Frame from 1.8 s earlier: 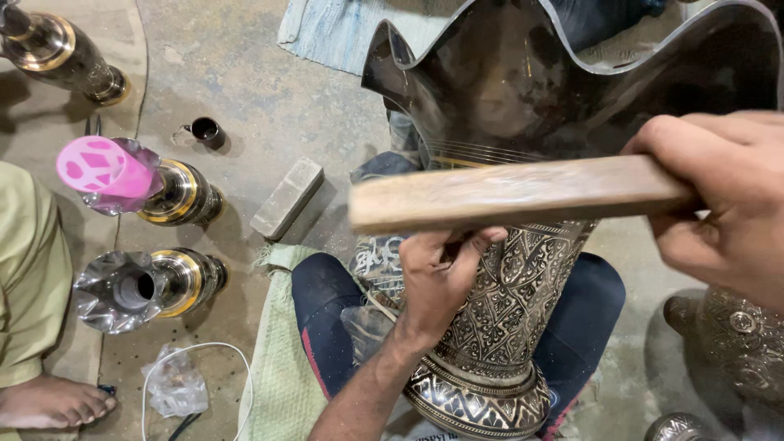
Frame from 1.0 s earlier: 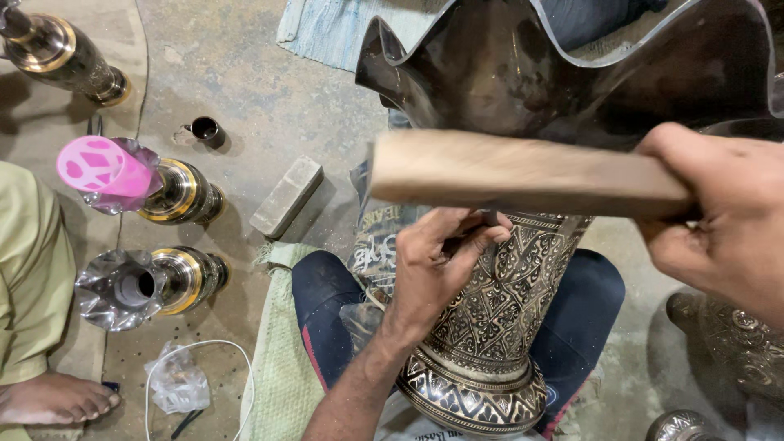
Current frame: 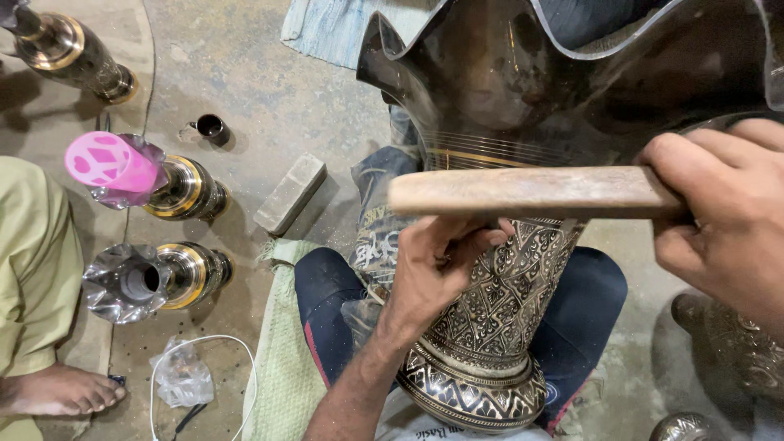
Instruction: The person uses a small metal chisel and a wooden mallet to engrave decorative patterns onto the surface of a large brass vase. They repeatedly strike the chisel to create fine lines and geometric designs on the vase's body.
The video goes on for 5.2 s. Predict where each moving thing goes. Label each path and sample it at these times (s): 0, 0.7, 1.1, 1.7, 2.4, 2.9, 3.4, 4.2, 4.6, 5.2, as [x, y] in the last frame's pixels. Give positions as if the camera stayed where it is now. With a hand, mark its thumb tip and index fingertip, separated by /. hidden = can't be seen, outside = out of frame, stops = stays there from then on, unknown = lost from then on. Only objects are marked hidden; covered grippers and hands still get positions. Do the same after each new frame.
wooden mallet stick: [551, 192] [559, 184] [571, 193] [566, 201] [560, 208] [564, 205] [563, 216] [576, 228] [744, 329] [749, 288]
small metal chisel: [451, 247] [456, 250] [461, 251] [458, 255] [454, 260] [451, 268] hidden hidden [435, 187] [573, 220]
large engraved brass vase: [507, 190] [505, 188] [506, 189] [505, 192] [504, 191] [507, 189] [509, 189] [517, 199] [524, 208] [516, 207]
left hand: [485, 238]/[499, 222] [494, 238]/[500, 214] [488, 240]/[500, 221] [493, 242]/[502, 221] [496, 248]/[495, 233] [492, 253]/[493, 236] [482, 255]/[492, 242] [468, 260]/[474, 250] [447, 215]/[442, 174] [554, 239]/[594, 191]
right hand: [661, 215]/[646, 176] [673, 216]/[654, 175] [676, 218]/[655, 181] [668, 225]/[653, 184] [669, 234]/[647, 187] [667, 236]/[652, 196] [671, 237]/[653, 197] [692, 250]/[683, 220] [648, 307]/[674, 305] [677, 308]/[717, 271]

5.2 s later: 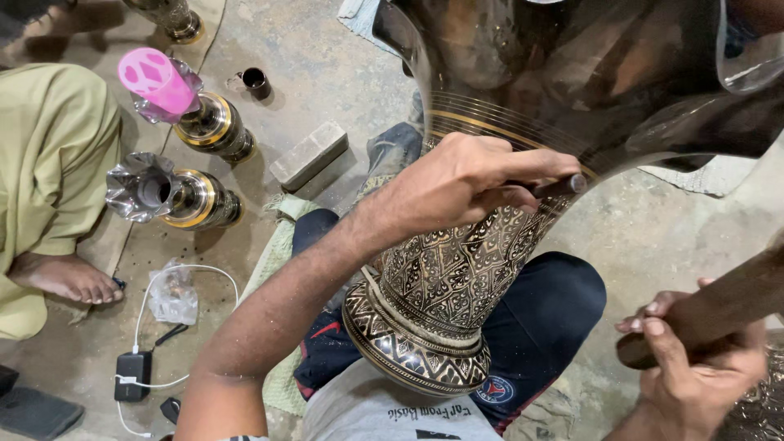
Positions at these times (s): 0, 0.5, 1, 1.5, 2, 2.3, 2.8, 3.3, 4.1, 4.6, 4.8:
wooden mallet stick: [729, 306] [736, 294] [656, 232] [655, 210] [704, 158] [650, 174] [615, 182] [617, 172] [606, 185] [597, 170] [592, 193]
small metal chisel: [554, 189] [567, 196] [566, 204] [550, 194] [543, 187] [537, 187] [534, 191] [529, 193] [523, 197] [520, 198] [510, 204]
large engraved brass vase: [505, 169] [501, 165] [500, 164] [494, 160] [492, 157] [493, 159] [501, 163] stops
left hand: [535, 208]/[575, 160] [542, 217]/[586, 178] [542, 223]/[585, 182] [537, 210]/[572, 170] [523, 206]/[553, 167] [517, 206]/[543, 171] [517, 213]/[534, 166] [511, 213]/[532, 178] [512, 214]/[532, 176] [510, 219]/[528, 182] [509, 220]/[529, 184]
right hand: [654, 317]/[700, 286] [673, 309]/[679, 323] [662, 298]/[699, 273] [694, 279]/[719, 233] [689, 261]/[698, 224] [690, 250]/[701, 188] [666, 246]/[678, 182] [684, 241]/[685, 176] [671, 249]/[665, 187] [658, 244]/[666, 179] [660, 252]/[663, 177]

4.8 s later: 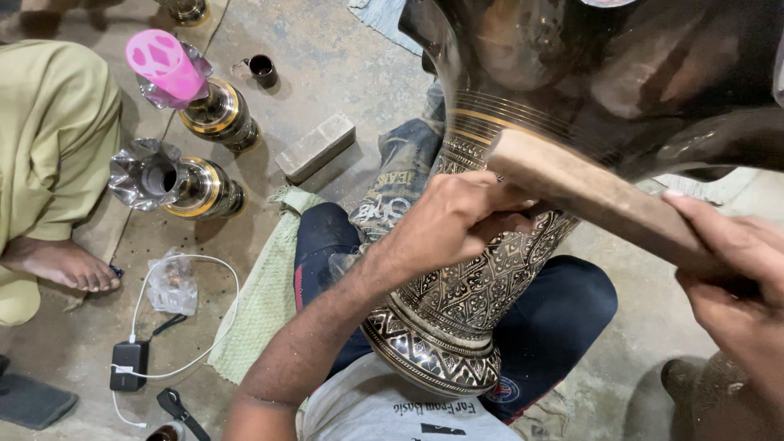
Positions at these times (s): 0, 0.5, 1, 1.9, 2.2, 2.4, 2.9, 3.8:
wooden mallet stick: [612, 203] [696, 155] [694, 156] [709, 186] [608, 223] [606, 225] [674, 226] [668, 283]
small metal chisel: [529, 211] [540, 208] [542, 211] [548, 223] [545, 229] [543, 234] [539, 234] [530, 239]
large engraved brass vase: [521, 167] [523, 165] [524, 161] [523, 163] [526, 165] [523, 171] [508, 189] [507, 192]
left hand: [528, 227]/[550, 191] [529, 230]/[551, 188] [529, 234]/[553, 191] [529, 240]/[557, 205] [526, 242]/[559, 211] [523, 245]/[555, 216] [517, 249]/[550, 218] [509, 250]/[545, 220]
right hand: [680, 266]/[690, 191] [684, 270]/[680, 198] [674, 267]/[691, 231] [654, 290]/[668, 237] [645, 288]/[662, 228] [640, 297]/[652, 237] [639, 313]/[663, 283] [638, 342]/[668, 319]

